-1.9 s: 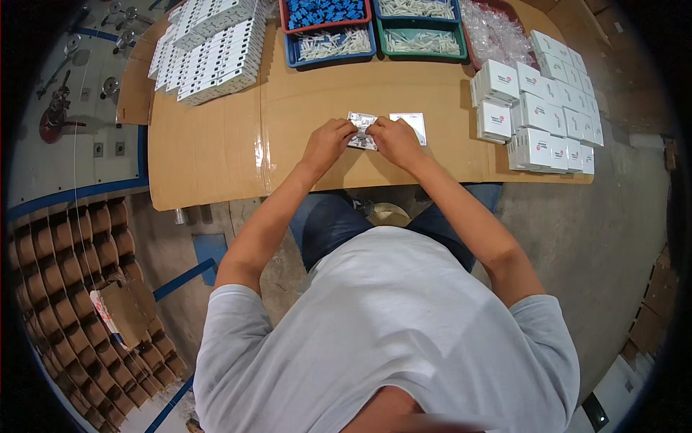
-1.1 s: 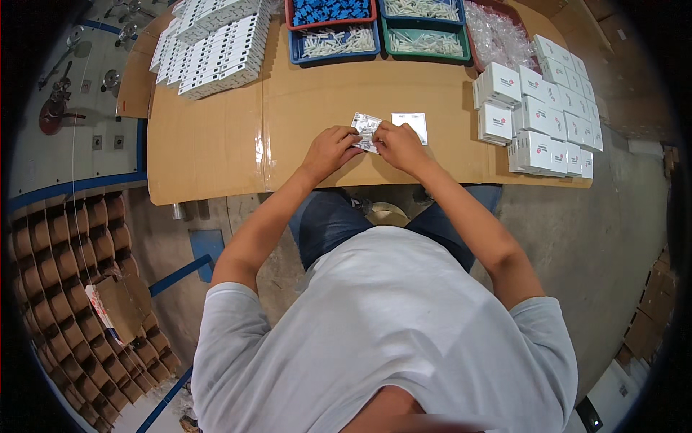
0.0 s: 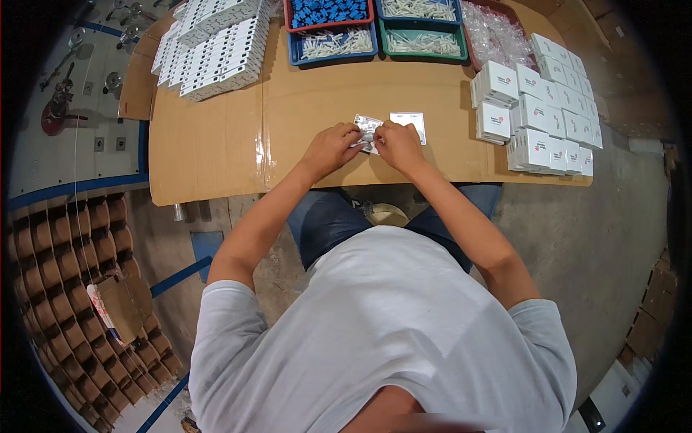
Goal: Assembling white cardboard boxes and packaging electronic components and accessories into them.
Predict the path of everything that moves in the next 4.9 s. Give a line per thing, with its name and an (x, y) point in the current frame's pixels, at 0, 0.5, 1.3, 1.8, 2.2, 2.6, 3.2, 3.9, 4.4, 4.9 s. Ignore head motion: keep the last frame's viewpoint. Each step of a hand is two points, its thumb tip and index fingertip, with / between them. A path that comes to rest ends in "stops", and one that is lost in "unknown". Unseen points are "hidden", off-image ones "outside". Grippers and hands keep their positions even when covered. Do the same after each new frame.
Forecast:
small blue connector: hidden hidden hidden hidden hidden outside (372, 53) (373, 114) (359, 121) (360, 120)
left hand: (359, 147)/(360, 137) (364, 155)/(363, 129) (370, 158)/(354, 119) (374, 155)/(356, 116) (376, 156)/(360, 117) (373, 157)/(355, 119) (373, 154)/(355, 113) stops
right hand: (380, 141)/(380, 140) (382, 145)/(382, 142) (406, 123)/(407, 122) outside outside outside (394, 53)/(371, 52) (376, 122)/(377, 110) (365, 129)/(364, 120) (365, 132)/(364, 122)

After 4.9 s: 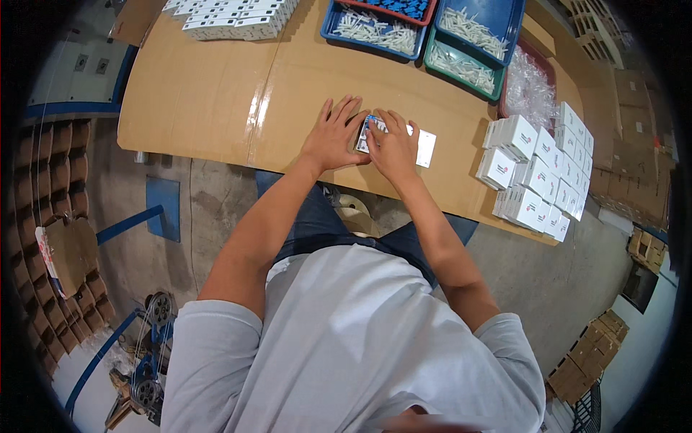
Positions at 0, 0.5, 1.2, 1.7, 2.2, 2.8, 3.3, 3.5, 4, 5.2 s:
white plastic box base: (370, 134) (381, 138) (384, 211) (363, 246) (371, 221) (361, 228) (362, 232) (362, 228) (359, 232) (359, 235)
white box lid with logo: (424, 148) (417, 147) (455, 234) (459, 249) (440, 234) (363, 261) (369, 275) (375, 272) (364, 272) (361, 255)
small blue connector: (371, 119) (369, 118) (394, 183) (388, 224) (389, 220) hidden hidden hidden hidden hidden
left hand: (371, 156)/(367, 111) (372, 153)/(367, 108) (363, 189)/(389, 160) (326, 194)/(387, 191) (341, 173)/(389, 174) (344, 182)/(384, 174) (354, 183)/(394, 190) (346, 183)/(388, 185) (345, 184)/(386, 187) (354, 186)/(377, 186)
right hand: (371, 134)/(374, 123) (411, 145)/(437, 133) (456, 204)/(466, 190) (468, 219)/(467, 194) (445, 211)/(462, 189) (380, 233)/(370, 210) (369, 253)/(375, 208) (373, 250)/(384, 200) (365, 252)/(368, 209) (365, 228)/(360, 193)

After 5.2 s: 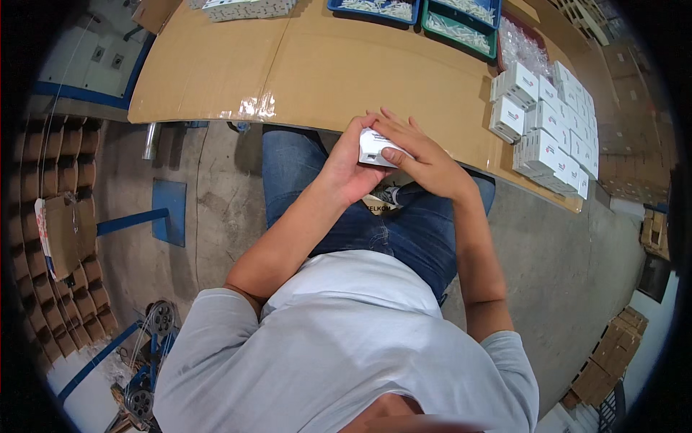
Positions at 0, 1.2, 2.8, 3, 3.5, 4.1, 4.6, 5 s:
white plastic box base: (377, 152) (396, 154) (396, 152) (396, 152) (393, 160) (396, 154) (384, 117) (434, 135)
white box lid with logo: (383, 144) (406, 162) (414, 161) (415, 162) (414, 169) (413, 164) (406, 125) (453, 128)
left hand: (368, 113)/(391, 119) (397, 155)/(396, 134) (398, 161)/(398, 126) (399, 164)/(400, 132) (398, 166)/(397, 138) (400, 154)/(402, 134) (391, 119)/(394, 102) (346, 91)/(361, 89)
right hand: (383, 156)/(374, 124) (419, 156)/(421, 136) (418, 177)/(429, 141) (416, 176)/(428, 140) (418, 177)/(427, 147) (427, 171)/(427, 146) (400, 151)/(438, 119) (434, 139)/(439, 128)

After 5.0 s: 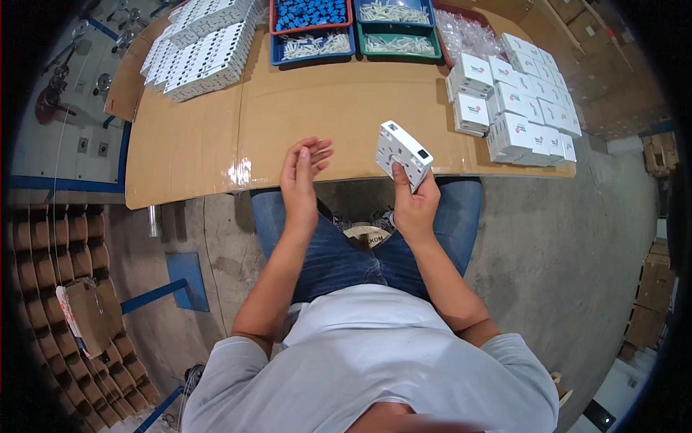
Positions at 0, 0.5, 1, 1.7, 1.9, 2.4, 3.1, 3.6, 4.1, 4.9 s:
white plastic box base: (403, 156) (357, 143) (274, 31) (238, 12) (241, 11) (234, 12) (243, 4) (243, 4) hidden hidden
white box lid with logo: (409, 149) (340, 133) (247, 26) hidden hidden hidden hidden hidden hidden hidden
left hand: (301, 148)/(316, 140) (260, 134)/(248, 127) (265, 133)/(249, 129) (268, 134)/(252, 128) (269, 135)/(253, 128) (267, 136)/(252, 129) (267, 134)/(252, 127) (265, 137)/(250, 130) (245, 130)/(237, 127) (345, 195)/(350, 199)
right hand: (393, 167)/(396, 154) (345, 141)/(348, 132) (254, 31)/(252, 18) (213, 23)/(211, 17) (214, 25)/(212, 17) (211, 26)/(210, 18) (208, 53)/(207, 40) (351, 174)/(352, 171) (474, 161)/(478, 155) (484, 67)/(499, 65)

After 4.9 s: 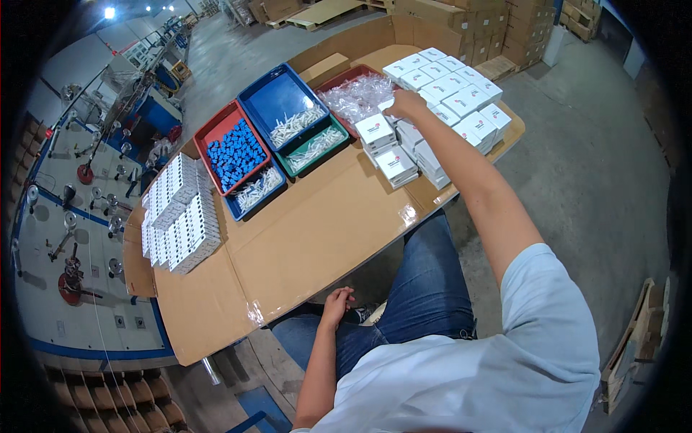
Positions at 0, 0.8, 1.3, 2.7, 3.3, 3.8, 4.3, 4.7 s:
white box with logo: (390, 106) (392, 83) (398, 132) (321, 253) (324, 261) stops
left hand: (347, 289)/(353, 290) (355, 288)/(360, 290) (362, 279)/(369, 279) (301, 249)/(332, 237) (303, 258)/(328, 240) stops
right hand: (384, 113)/(396, 99) (393, 82)/(393, 74) (419, 141)/(392, 103) (321, 281)/(304, 236) (319, 287)/(307, 242) stops

